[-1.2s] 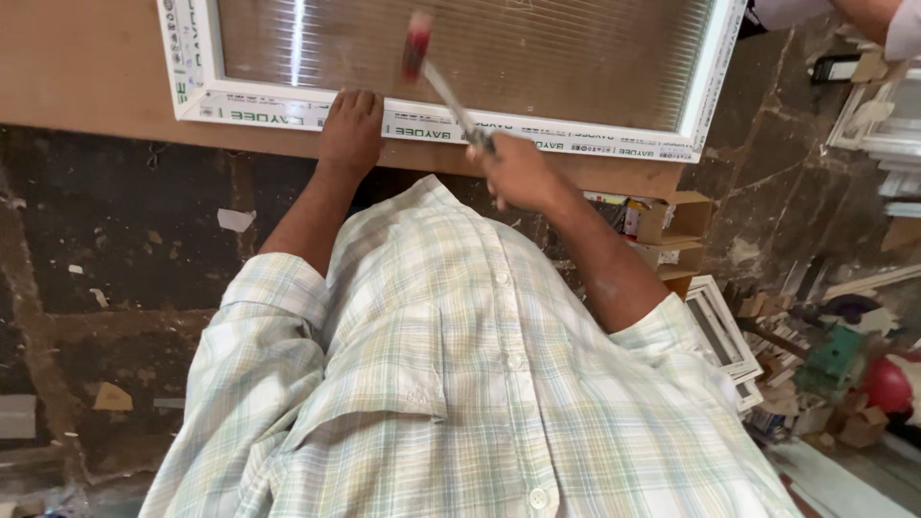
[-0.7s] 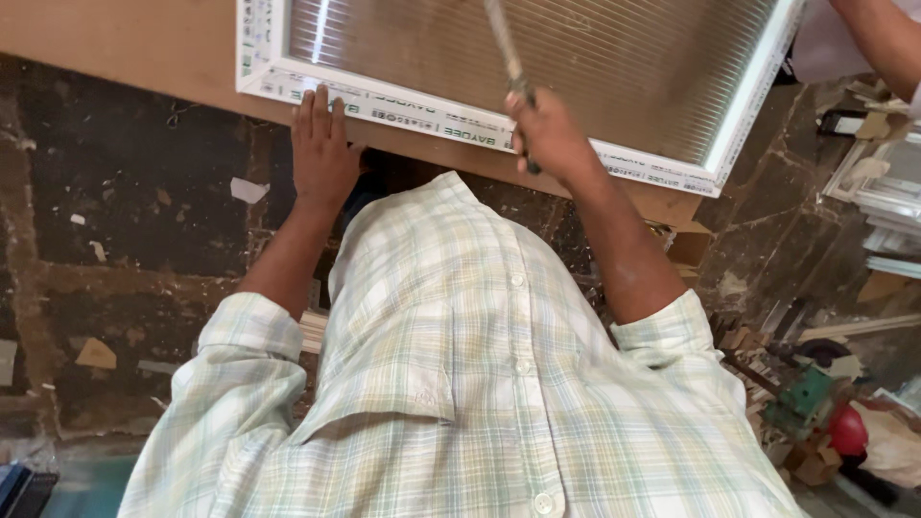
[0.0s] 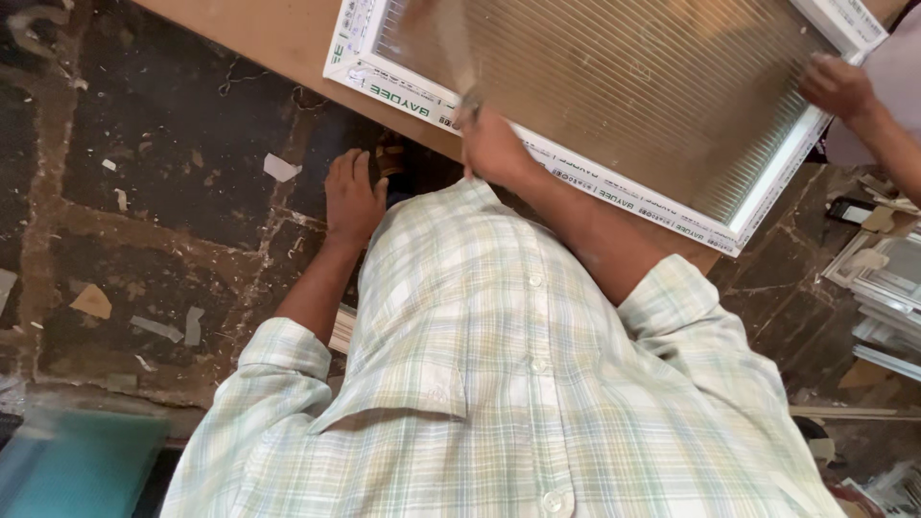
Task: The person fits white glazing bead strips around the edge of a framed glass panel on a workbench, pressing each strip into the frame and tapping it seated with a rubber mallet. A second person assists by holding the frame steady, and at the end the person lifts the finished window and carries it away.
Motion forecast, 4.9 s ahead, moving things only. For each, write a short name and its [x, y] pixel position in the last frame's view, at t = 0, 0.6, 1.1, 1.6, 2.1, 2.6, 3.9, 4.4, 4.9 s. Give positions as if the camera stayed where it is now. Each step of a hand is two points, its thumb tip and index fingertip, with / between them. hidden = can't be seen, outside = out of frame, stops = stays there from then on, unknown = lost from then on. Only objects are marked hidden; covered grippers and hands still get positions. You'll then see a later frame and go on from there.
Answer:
red-headed mallet with metal shaft and black grip: [460, 65] [351, 107] [281, 40] outside outside outside outside hidden hidden
left hand: [384, 182]/[366, 152] [394, 116]/[406, 110] [327, 64]/[329, 62] outside outside [411, 156]/[402, 135] [450, 300]/[433, 291] [450, 305]/[435, 305] [445, 296]/[430, 297]
right hand: [461, 102]/[465, 119] [442, 181]/[455, 163] [533, 189]/[544, 191] [572, 264]/[577, 269] [568, 263]/[570, 273] [583, 214]/[585, 215] [614, 197]/[615, 196] [601, 173]/[599, 171] [604, 192]/[601, 190]

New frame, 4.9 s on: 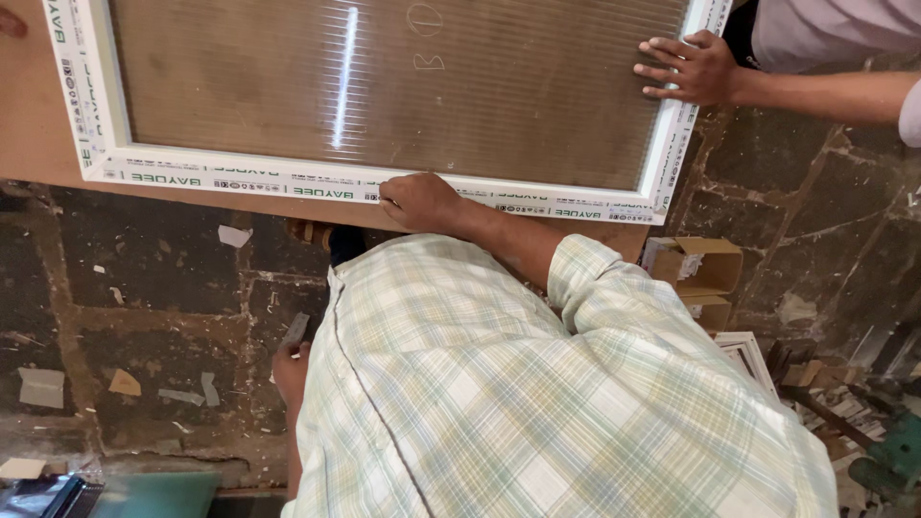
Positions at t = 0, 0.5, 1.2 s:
left hand: [305, 341]/[299, 343] [304, 337]/[296, 336] [364, 202]/[368, 199]
right hand: [383, 205]/[389, 201] [384, 185]/[391, 182] outside

